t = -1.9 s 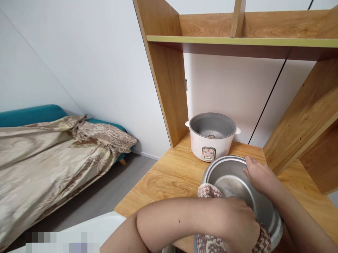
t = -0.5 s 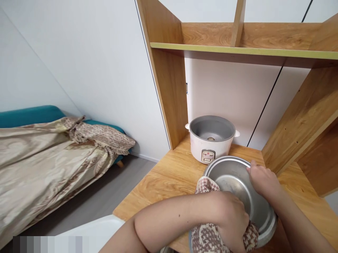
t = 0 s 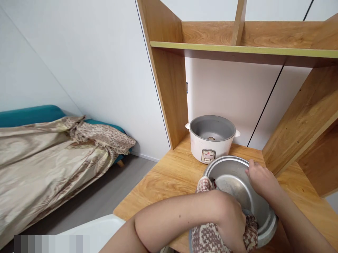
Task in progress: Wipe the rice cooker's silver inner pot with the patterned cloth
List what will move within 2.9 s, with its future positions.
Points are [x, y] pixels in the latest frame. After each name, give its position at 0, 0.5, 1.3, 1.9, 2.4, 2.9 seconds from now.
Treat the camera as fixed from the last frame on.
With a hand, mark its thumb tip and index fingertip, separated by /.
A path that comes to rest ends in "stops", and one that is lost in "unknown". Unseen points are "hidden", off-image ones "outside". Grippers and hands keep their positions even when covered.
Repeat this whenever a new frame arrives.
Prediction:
left hand: outside/[233, 231] outside/[231, 235] outside/[233, 232] outside/[234, 231] outside/[238, 231] [240, 252]/[237, 234]

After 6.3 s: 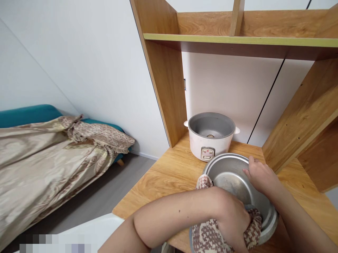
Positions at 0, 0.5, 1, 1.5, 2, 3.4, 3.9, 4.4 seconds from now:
patterned cloth: hidden [212, 226] [212, 226] [212, 226] [212, 226] [212, 226] [213, 227] [216, 235]

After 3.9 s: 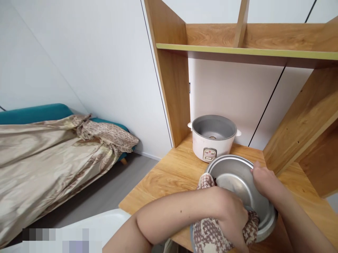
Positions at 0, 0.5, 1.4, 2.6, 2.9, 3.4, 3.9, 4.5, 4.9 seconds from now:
patterned cloth: [213, 225] [216, 232] [215, 238] stops
silver inner pot: [239, 196] [238, 195] hidden [243, 200] stops
left hand: outside/[235, 226] outside/[233, 239] outside/[238, 242] outside/[235, 247] outside/[234, 247] outside/[237, 248] outside/[236, 245] outside/[240, 249] outside/[238, 252]

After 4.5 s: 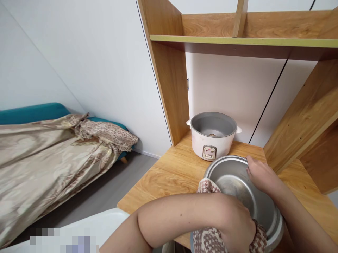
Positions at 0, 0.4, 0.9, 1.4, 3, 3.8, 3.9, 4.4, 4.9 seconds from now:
left hand: outside/[241, 247] outside/[239, 250] outside/[236, 244] outside/[236, 243] [244, 252]/[241, 249] outside/[238, 241] outside/[238, 243] outside/[240, 242] outside/[241, 238]

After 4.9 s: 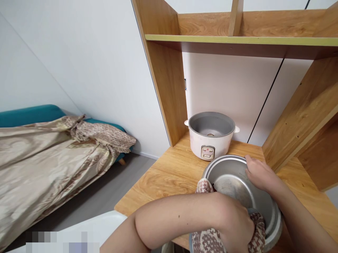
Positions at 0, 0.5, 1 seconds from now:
left hand: outside/[240, 238] outside/[238, 239] [234, 248]/[235, 244]

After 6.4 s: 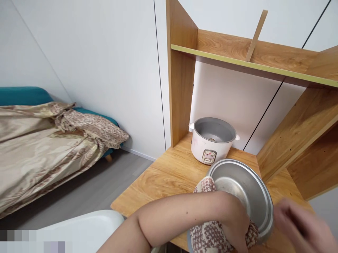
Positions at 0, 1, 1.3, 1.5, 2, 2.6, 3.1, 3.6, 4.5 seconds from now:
left hand: outside/[232, 240] [235, 241]/[234, 236] [233, 240]/[234, 231] [233, 241]/[232, 235] [227, 244]/[236, 232] [230, 242]/[236, 227] [236, 250]/[232, 236] [235, 243]/[233, 234] [235, 246]/[235, 232]

